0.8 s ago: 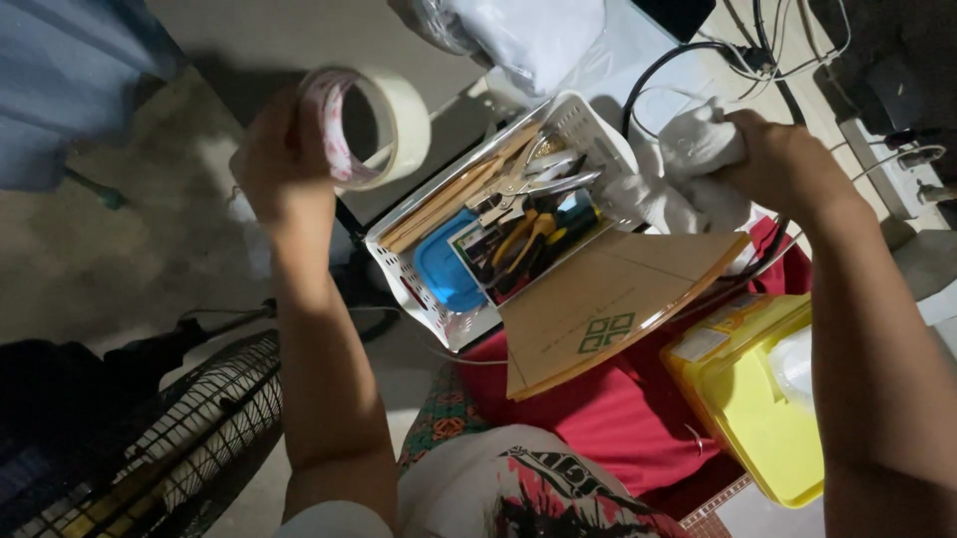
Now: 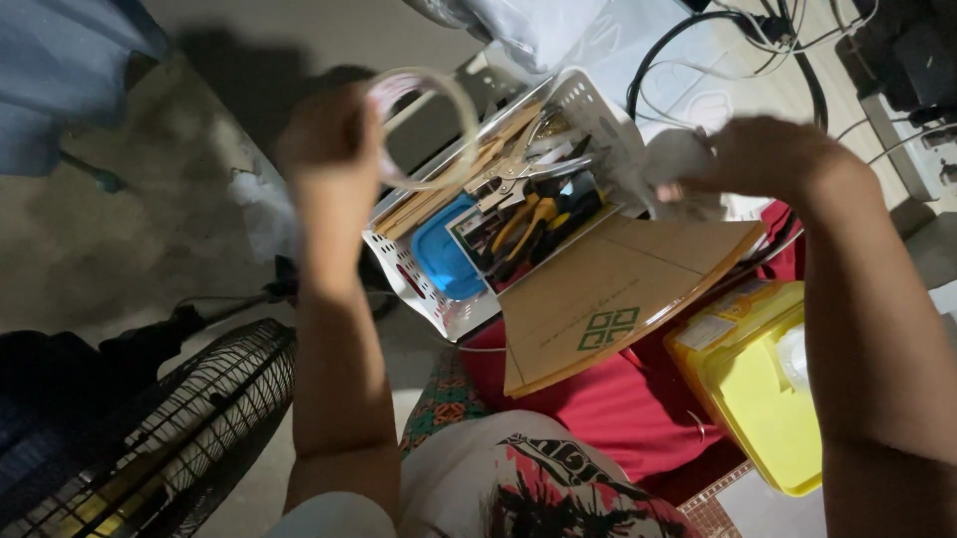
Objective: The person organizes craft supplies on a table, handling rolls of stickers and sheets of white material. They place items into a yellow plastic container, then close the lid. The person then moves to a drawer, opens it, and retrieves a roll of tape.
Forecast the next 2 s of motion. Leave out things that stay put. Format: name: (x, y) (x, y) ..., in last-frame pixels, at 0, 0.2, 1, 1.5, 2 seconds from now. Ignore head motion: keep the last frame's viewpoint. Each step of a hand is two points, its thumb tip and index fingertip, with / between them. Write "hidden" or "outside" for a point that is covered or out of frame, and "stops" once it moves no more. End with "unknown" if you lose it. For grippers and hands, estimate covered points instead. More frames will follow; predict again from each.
roll of clear tape: (422, 129) (557, 151) (658, 146) (699, 104) (716, 129)
crumpled white cloth: (673, 176) (710, 194) stops
left hand: (377, 103)/(379, 107) (511, 115)/(508, 91) (525, 223)/(545, 178) (534, 184)/(527, 174) (540, 201)/(541, 184)
right hand: (655, 196)/(690, 160) (600, 178)/(606, 106) (680, 142)/(674, 97) (731, 98)/(719, 77) (748, 124)/(737, 116)

